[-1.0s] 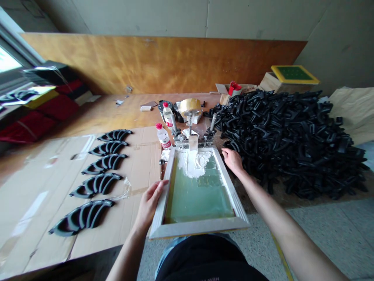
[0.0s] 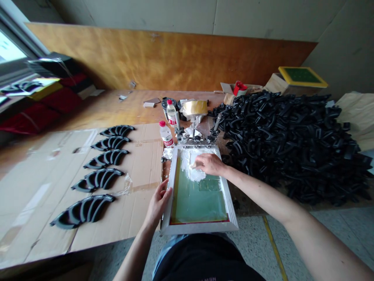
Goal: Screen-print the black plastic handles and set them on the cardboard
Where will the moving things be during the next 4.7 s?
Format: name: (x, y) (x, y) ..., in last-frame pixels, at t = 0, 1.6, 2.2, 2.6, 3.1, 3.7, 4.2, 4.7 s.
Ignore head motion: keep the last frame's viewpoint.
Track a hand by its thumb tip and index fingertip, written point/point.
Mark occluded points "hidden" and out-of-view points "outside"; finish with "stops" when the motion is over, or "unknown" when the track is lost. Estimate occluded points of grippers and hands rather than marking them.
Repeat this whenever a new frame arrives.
aluminium screen-printing frame with green mesh: (199, 189) (194, 153) (199, 190) (198, 188) (198, 189) (203, 152) (196, 152) (196, 152)
small wooden squeegee: (193, 163) (200, 139) (200, 139) (195, 156) (197, 173) (197, 135) stops
curved black plastic handle: hidden (202, 169) hidden hidden hidden (200, 171) (146, 191) (145, 198)
left hand: (172, 188)/(168, 181) (154, 166)/(156, 170) (165, 182)/(168, 177) (172, 190)/(169, 183) (172, 190)/(169, 183) (158, 150)/(165, 146) (156, 193)/(159, 203) unknown
right hand: (196, 168)/(194, 165) (204, 172)/(203, 170) (220, 152)/(219, 146) (196, 161)/(196, 161) (200, 173)/(197, 175) (212, 164)/(212, 159) (226, 177)/(224, 174) (221, 173)/(217, 168)

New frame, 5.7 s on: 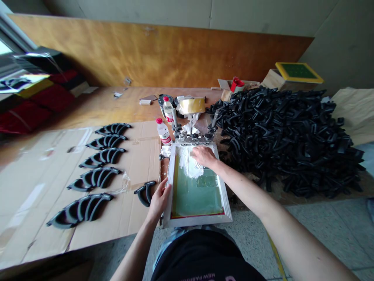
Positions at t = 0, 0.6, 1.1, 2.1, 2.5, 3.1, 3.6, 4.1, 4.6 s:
aluminium screen-printing frame with green mesh: (196, 183) (196, 184) (198, 157) (188, 147) (194, 147) (196, 186) (196, 184) (197, 185) (202, 148)
small wooden squeegee: (192, 154) (196, 167) (200, 135) (200, 135) (200, 135) (200, 135) (195, 169) (191, 153) (195, 130)
curved black plastic handle: hidden hidden hidden (229, 158) (198, 169) hidden hidden hidden (199, 167)
left hand: (171, 185)/(168, 179) (170, 184)/(168, 179) (147, 148)/(159, 148) (141, 200)/(139, 213) (143, 156)/(151, 157) (166, 181)/(167, 176) (171, 185)/(168, 179) (169, 184)/(166, 176) (156, 145)/(162, 141)
right hand: (194, 158)/(194, 157) (198, 169)/(195, 167) (220, 144)/(218, 141) (232, 165)/(229, 158) (203, 171)/(200, 169) (217, 147)/(216, 139) (199, 170)/(198, 172) (195, 158)/(191, 151) (213, 158)/(212, 156)

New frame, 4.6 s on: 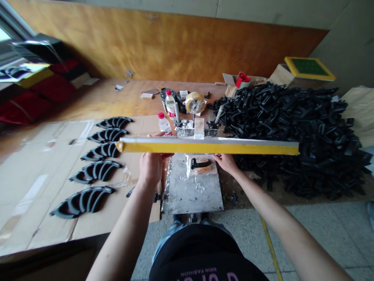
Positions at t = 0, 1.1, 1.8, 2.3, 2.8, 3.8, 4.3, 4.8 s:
aluminium screen-printing frame with green mesh: (205, 145) (226, 136) (219, 140) (198, 180) (198, 179) (206, 144) (218, 139) (218, 139)
small wooden squeegee: (199, 127) (199, 127) (199, 127) (199, 127) (197, 163) (199, 128) stops
curved black plastic handle: (143, 190) (143, 190) (143, 190) (143, 190) (143, 190) (143, 190) (143, 190) (136, 195)
curved black plastic handle: (135, 195) (135, 195) (135, 195) (135, 195) (135, 195) (135, 195) (135, 195) (130, 202)
curved black plastic handle: (200, 164) (127, 202) (126, 201) (126, 201) (126, 201) (126, 201) (126, 201) (121, 209)
curved black plastic handle: hidden (235, 162) (197, 165) hidden hidden (201, 164) (144, 204) (114, 216)
left hand: (158, 141)/(164, 137) (138, 200)/(141, 211) (147, 140)/(162, 141) (170, 185)/(167, 175) (170, 184)/(169, 178) (155, 143)/(161, 139) (138, 202)/(148, 208) (125, 210)/(131, 217)
right hand: (215, 155)/(214, 153) (235, 167)/(236, 161) (193, 172)/(189, 163) (210, 143)/(211, 131) (200, 166)/(200, 167) (206, 165)/(205, 157) (153, 206)/(152, 198) (141, 194)/(150, 192)

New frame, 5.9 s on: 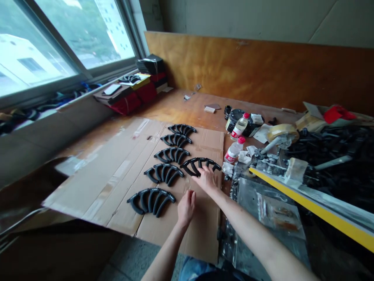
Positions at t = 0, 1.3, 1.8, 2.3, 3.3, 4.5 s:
aluminium screen-printing frame with green mesh: (307, 199) (307, 199) (307, 199) (307, 199) (307, 199) (290, 229)
curved black plastic handle: (213, 165) (222, 140) stops
curved black plastic handle: (206, 164) (217, 139) stops
curved black plastic handle: (200, 164) (212, 138) stops
curved black plastic handle: (194, 166) (207, 137) stops
curved black plastic handle: (186, 169) (201, 136) stops
curved black plastic handle: hidden hidden hidden (365, 262) (284, 217) hidden

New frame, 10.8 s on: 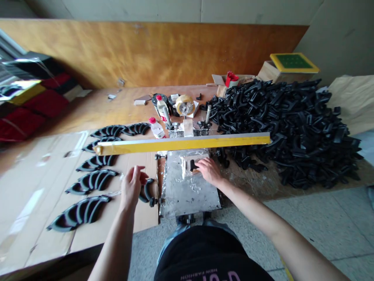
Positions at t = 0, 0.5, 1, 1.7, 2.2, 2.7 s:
aluminium screen-printing frame with green mesh: (186, 143) (186, 143) (186, 143) (192, 127) (194, 173) (194, 172)
small wooden squeegee: (188, 128) (188, 128) (188, 128) (188, 128) (186, 135) (185, 152)
left hand: (139, 167)/(145, 169) (160, 188)/(161, 191) (159, 185)/(161, 187) (132, 132)/(152, 133) (171, 176)/(167, 169) (170, 176)/(167, 171)
right hand: (198, 169)/(196, 166) (210, 176)/(207, 169) (225, 179)/(223, 180) (226, 142)/(223, 145) (189, 141)/(186, 136) (194, 157)/(192, 159)

